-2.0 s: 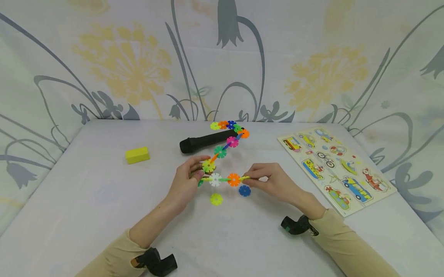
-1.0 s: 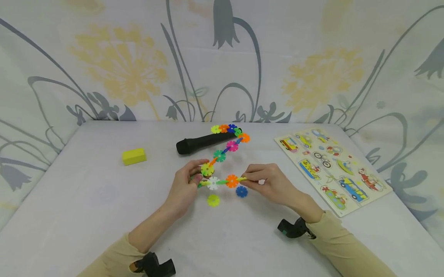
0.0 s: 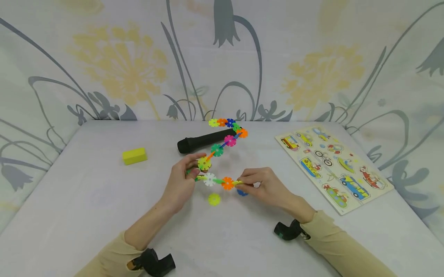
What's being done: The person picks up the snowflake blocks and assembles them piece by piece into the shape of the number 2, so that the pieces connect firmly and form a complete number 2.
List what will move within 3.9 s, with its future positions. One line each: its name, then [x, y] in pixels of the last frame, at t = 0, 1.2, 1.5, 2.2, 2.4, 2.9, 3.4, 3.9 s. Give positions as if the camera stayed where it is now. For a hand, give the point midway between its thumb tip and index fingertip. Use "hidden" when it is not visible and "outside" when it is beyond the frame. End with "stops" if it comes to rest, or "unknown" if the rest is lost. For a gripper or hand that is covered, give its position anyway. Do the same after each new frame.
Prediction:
multicolored snowflake block chain shaped like a 2: [217, 150] [209, 184] stops
blue snowflake block: [242, 192] [242, 192] [242, 192] [242, 192] [242, 192] [242, 190] [242, 192] [242, 208]
left hand: [203, 163] [215, 197] [228, 212] stops
right hand: [238, 188] [233, 212] [234, 213] [233, 213] [232, 212] [242, 189] [243, 192] [243, 205]

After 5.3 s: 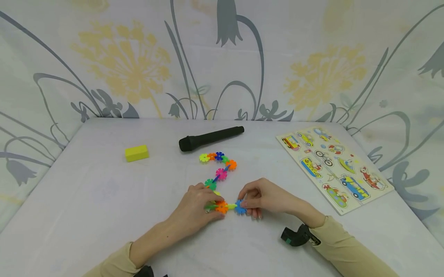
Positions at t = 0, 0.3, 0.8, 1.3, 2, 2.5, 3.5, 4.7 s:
yellow-green snowflake block: [216, 194] [216, 194] [216, 194] [216, 194] [233, 194] [251, 197] [250, 205] [249, 205]
left hand: [226, 210] [226, 209] [227, 210] [225, 210] [224, 210] [226, 209] [225, 207] [244, 208]
right hand: [242, 204] [241, 204] [240, 205] [228, 195] [237, 190] [253, 195] [250, 208] [249, 210]

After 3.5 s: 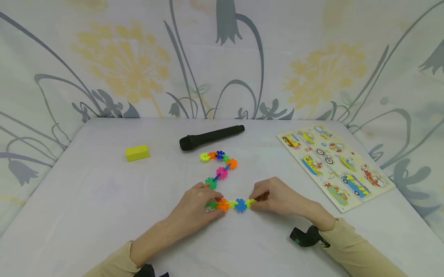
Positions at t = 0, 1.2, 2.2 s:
left hand: [226, 205] [245, 206] [245, 207]

